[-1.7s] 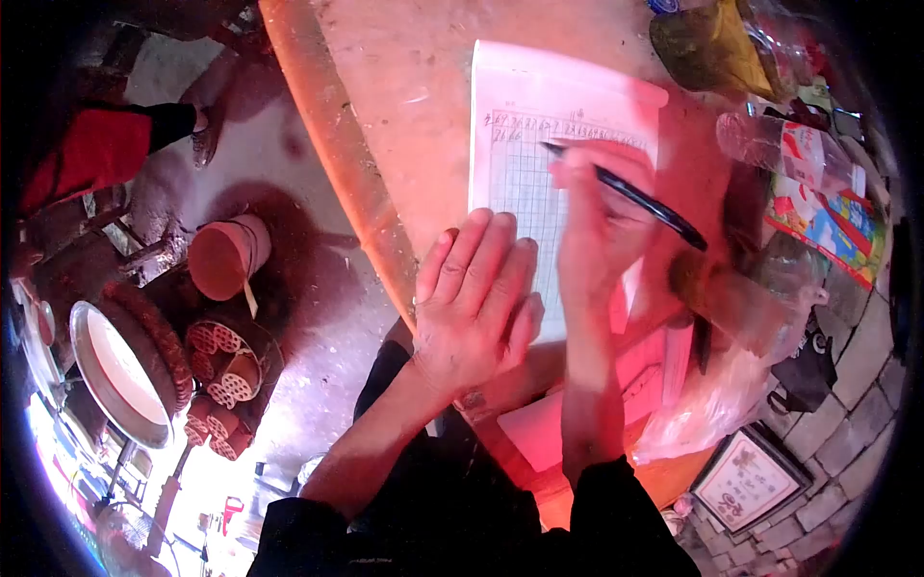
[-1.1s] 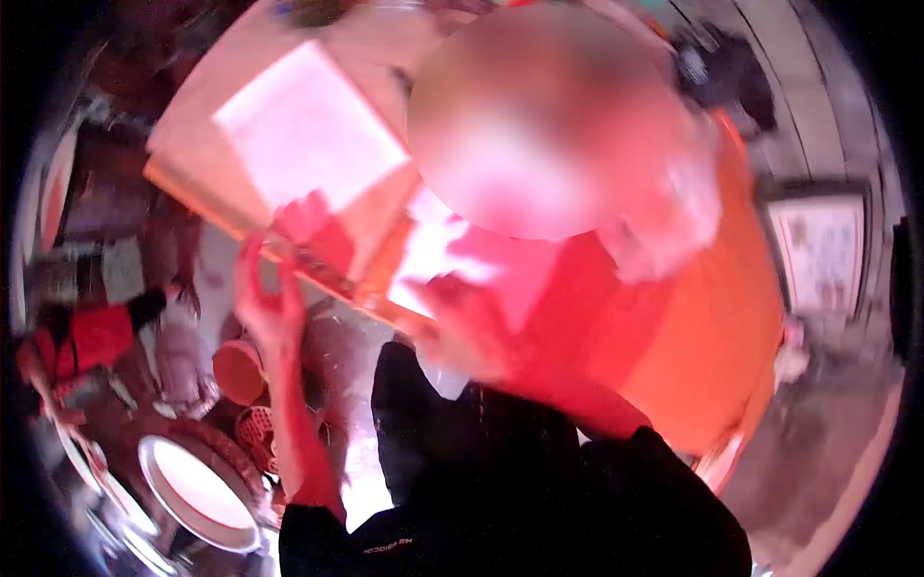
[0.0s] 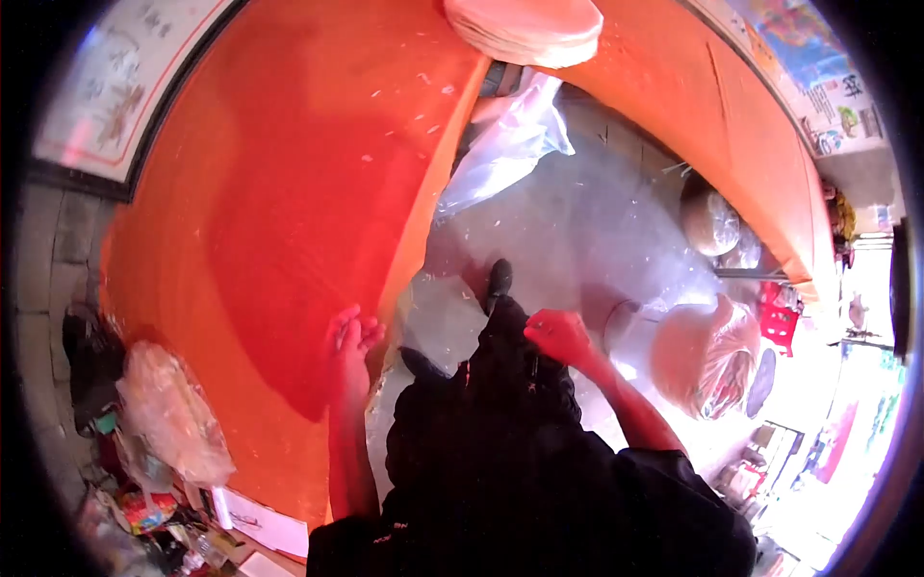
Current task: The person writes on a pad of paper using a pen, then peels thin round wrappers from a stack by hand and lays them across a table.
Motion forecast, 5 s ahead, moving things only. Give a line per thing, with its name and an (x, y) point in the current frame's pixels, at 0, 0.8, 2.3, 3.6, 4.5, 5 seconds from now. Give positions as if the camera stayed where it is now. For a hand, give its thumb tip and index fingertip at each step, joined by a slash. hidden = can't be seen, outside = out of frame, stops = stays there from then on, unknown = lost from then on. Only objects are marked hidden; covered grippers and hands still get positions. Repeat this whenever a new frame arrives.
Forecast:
left hand: (352, 322)/(355, 313) (504, 33)/(505, 35) (517, 9)/(503, 14) (528, 15)/(500, 13) outside (525, 8)/(514, 9)
right hand: (529, 330)/(532, 324) (611, 37)/(611, 32) outside outside outside outside

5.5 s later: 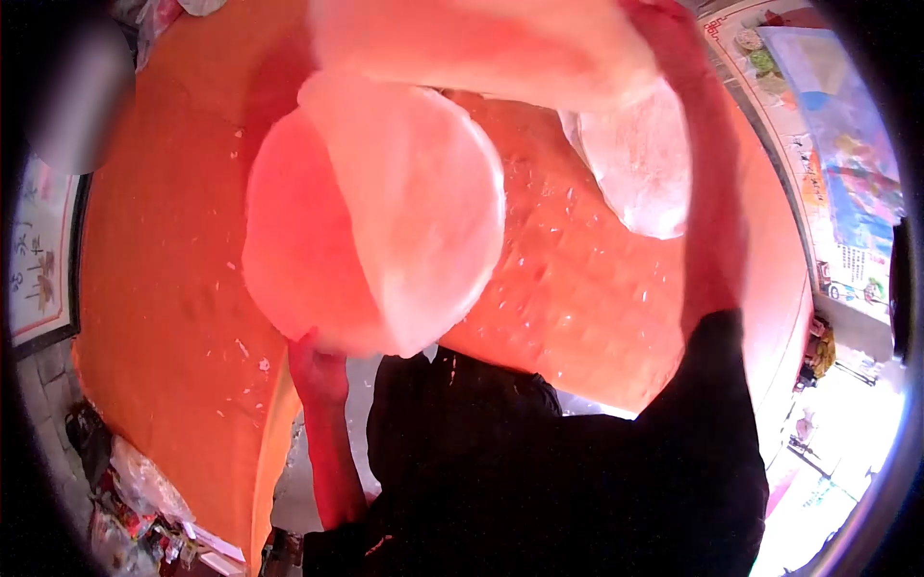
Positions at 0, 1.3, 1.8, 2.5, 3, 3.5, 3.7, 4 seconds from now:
stack of thin round wrappers: (374, 216) (371, 226) (362, 235) (382, 216) (391, 209) (365, 232) (378, 220) (381, 222)
thin round wrapper: (484, 40) hidden (584, 43) stops
thin round wrapper: hidden (567, 116) (587, 160) stops
thin round wrapper: hidden hidden (359, 213) (623, 78) (666, 116) stops
thin round wrapper: hidden hidden hidden hidden hidden (342, 255) (387, 235) (622, 204)
left hand: (310, 335)/(305, 309) (309, 331)/(312, 305) (320, 306)/(310, 289) (322, 323)/(306, 293) (318, 305)/(316, 298) (308, 321)/(309, 306) (326, 320)/(309, 296) (319, 319)/(313, 296)
right hand: (628, 12)/(621, 10) (689, 147)/(689, 130) (356, 320)/(341, 287) (738, 110)/(729, 97) (381, 308)/(361, 259) (361, 288)/(359, 280) (359, 287)/(352, 276) (694, 197)/(691, 186)

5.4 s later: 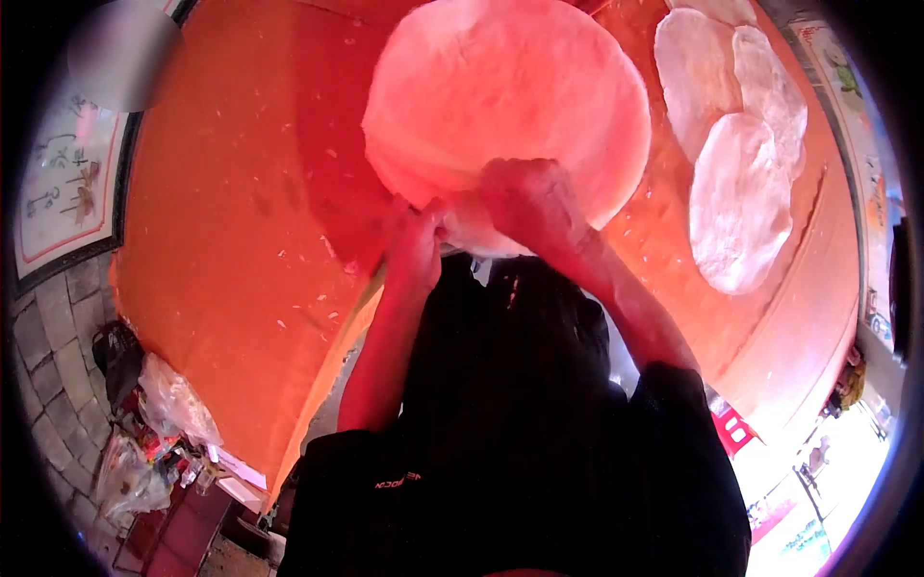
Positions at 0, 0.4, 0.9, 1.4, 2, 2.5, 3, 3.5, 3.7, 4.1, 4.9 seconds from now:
stack of thin round wrappers: (505, 121) (509, 127) (517, 114) (517, 113) (510, 119) (505, 114) (496, 124) (508, 122) (494, 134) (398, 159) (380, 166)
thin round wrapper: (505, 108) (550, 26) (671, 10) (652, 36) (652, 36) (652, 36) (652, 36) (652, 36) hidden hidden hidden
thin round wrapper: hidden hidden hidden (518, 69) outside outside outside outside hidden hidden hidden
thin round wrapper: hidden hidden hidden hidden hidden hidden (495, 118) (504, 99) (584, 45) (649, 115) (649, 115)
left hand: (439, 205)/(434, 202) (434, 213)/(429, 212) (440, 213)/(439, 199) (432, 177)/(441, 169) (411, 230)/(452, 213) (413, 210)/(431, 186) (419, 214)/(437, 203) (434, 215)/(437, 189) (393, 208)/(402, 173) (278, 235)/(291, 218) (305, 240)/(302, 212)
right hand: (479, 199)/(493, 191) (635, 19)/(624, 11) (754, 48)/(751, 38) (542, 71)/(540, 63) (764, 38)/(761, 36) (546, 170)/(540, 137) (474, 209)/(470, 170) (502, 109)/(505, 106) (697, 20)/(685, 15) (731, 205)/(755, 206) (331, 212)/(331, 193)

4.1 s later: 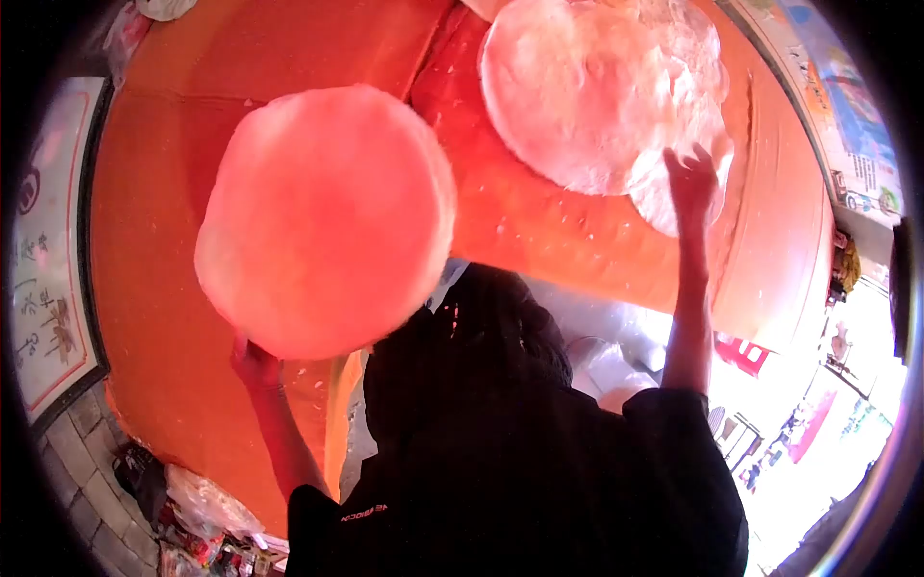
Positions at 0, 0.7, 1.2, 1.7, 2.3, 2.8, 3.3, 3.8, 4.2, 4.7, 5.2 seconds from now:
stack of thin round wrappers: (326, 221) (305, 242) (334, 221) (317, 240) (275, 263) (315, 249) (321, 231) (275, 263) (285, 253) (282, 259) (292, 249)
thin round wrapper: hidden (224, 320) (571, 138) (552, 237) stops
thin round wrapper: hidden hidden hidden hidden (263, 259) (263, 214) (529, 119) (405, 182) stops
left hand: (242, 328)/(249, 308) (265, 330)/(254, 304) (263, 318)/(267, 303) (256, 328)/(241, 288) (259, 323)/(245, 286) (269, 319)/(267, 299) (270, 330)/(268, 310) (256, 327)/(253, 296) (261, 324)/(256, 291) (267, 326)/(261, 293) (247, 314)/(263, 293)
right hand: (660, 154)/(685, 146) (274, 302)/(267, 285) (683, 202)/(676, 191) (480, 262)/(488, 234) (297, 319)/(290, 297) (329, 181)/(320, 175) (626, 166)/(645, 158) (288, 321)/(282, 289) (299, 313)/(294, 291) (292, 327)/(286, 306) (279, 340)/(267, 299)

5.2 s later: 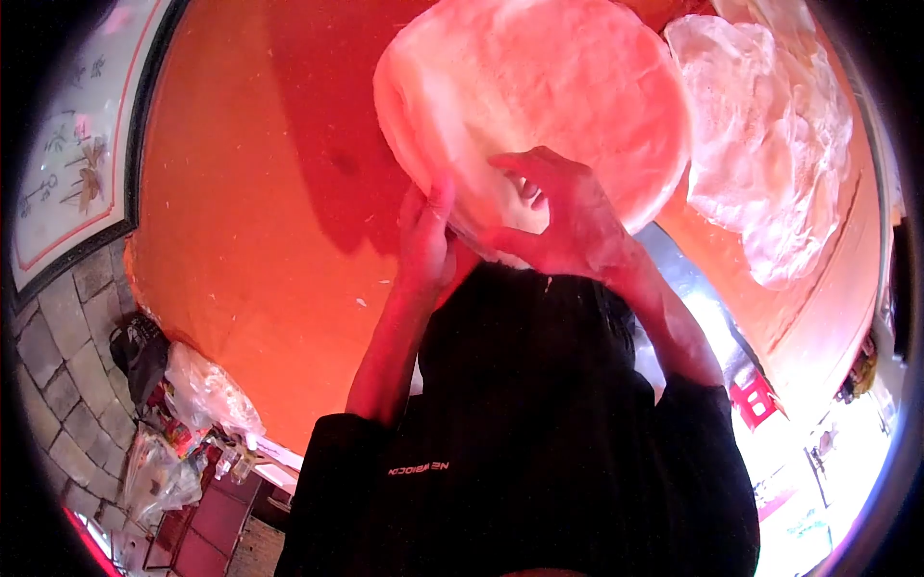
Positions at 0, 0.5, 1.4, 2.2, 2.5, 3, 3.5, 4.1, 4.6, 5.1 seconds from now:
stack of thin round wrappers: (531, 123) (536, 112) (461, 128) (444, 133) (440, 139) (465, 128) (464, 139) (465, 136) (437, 153) (456, 151)
thin round wrapper: (537, 113) (536, 99) (697, 7) (697, 7) (697, 7) (697, 7) (697, 7) (697, 7) (697, 7) hidden
thin round wrapper: hidden hidden hidden (453, 116) (450, 124) (470, 119) (735, 144) (781, 241) stops
thin round wrapper: hidden hidden hidden hidden hidden hidden hidden hidden (471, 122) (510, 30)
left hand: (437, 174)/(448, 159) (461, 196)/(458, 172) (342, 238)/(335, 199) (369, 222)/(358, 179) (362, 223)/(357, 180) (386, 217)/(369, 192) (376, 218)/(374, 197) (354, 239)/(350, 211) (382, 234)/(367, 184) (363, 235)/(357, 203)
right hand: (503, 220)/(504, 164) (515, 186)/(515, 158) (772, 94)/(767, 81) (428, 191)/(434, 192) (422, 190)/(438, 190) (397, 218)/(411, 208) (831, 214)/(828, 197) (708, 222)/(719, 203) (443, 215)/(435, 186) (626, 92)/(601, 113)

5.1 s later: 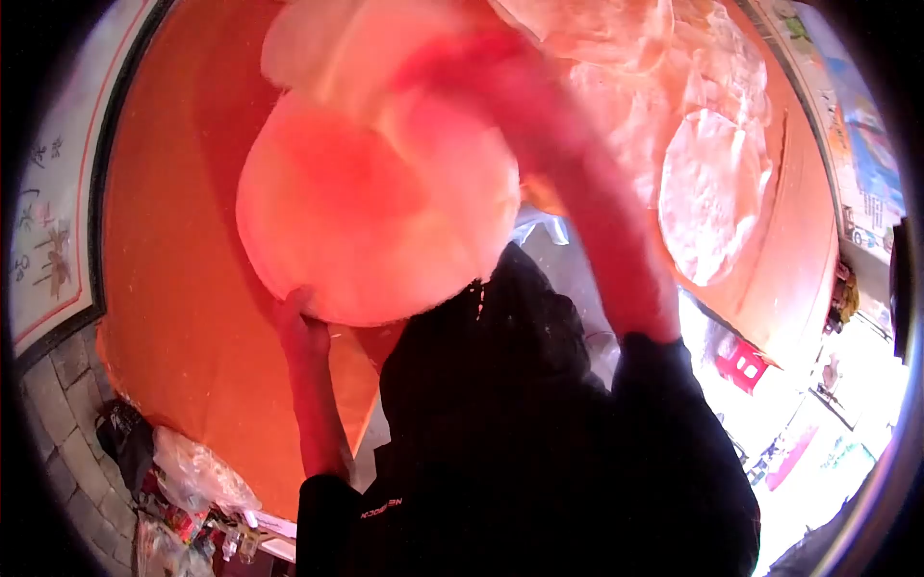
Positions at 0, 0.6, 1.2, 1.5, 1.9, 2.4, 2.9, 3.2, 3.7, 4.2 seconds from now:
stack of thin round wrappers: (375, 199) (361, 195) (330, 213) (327, 210) (329, 208) (327, 206) (353, 194) (367, 191) stops
thin round wrapper: (397, 79) (587, 122) stops
thin round wrapper: hidden hidden (397, 169) (386, 170) (388, 169) (384, 169) outside outside stops
thin round wrapper: hidden hidden hidden hidden hidden hidden (513, 96) outside outside outside
left hand: (305, 290)/(296, 263) (264, 295)/(267, 265) (295, 282)/(281, 246) (302, 272)/(287, 247) (311, 264)/(287, 244) (301, 274)/(280, 251) (287, 295)/(267, 260) (290, 293)/(281, 265) (290, 289)/(285, 261) (289, 296)/(284, 263)
right hand: (468, 105)/(461, 130) (693, 183)/(702, 177) (339, 260)/(338, 241) (328, 263)/(338, 266) (295, 251)/(305, 228) (290, 237)/(297, 234) (637, 36)/(610, 22) outside outside outside

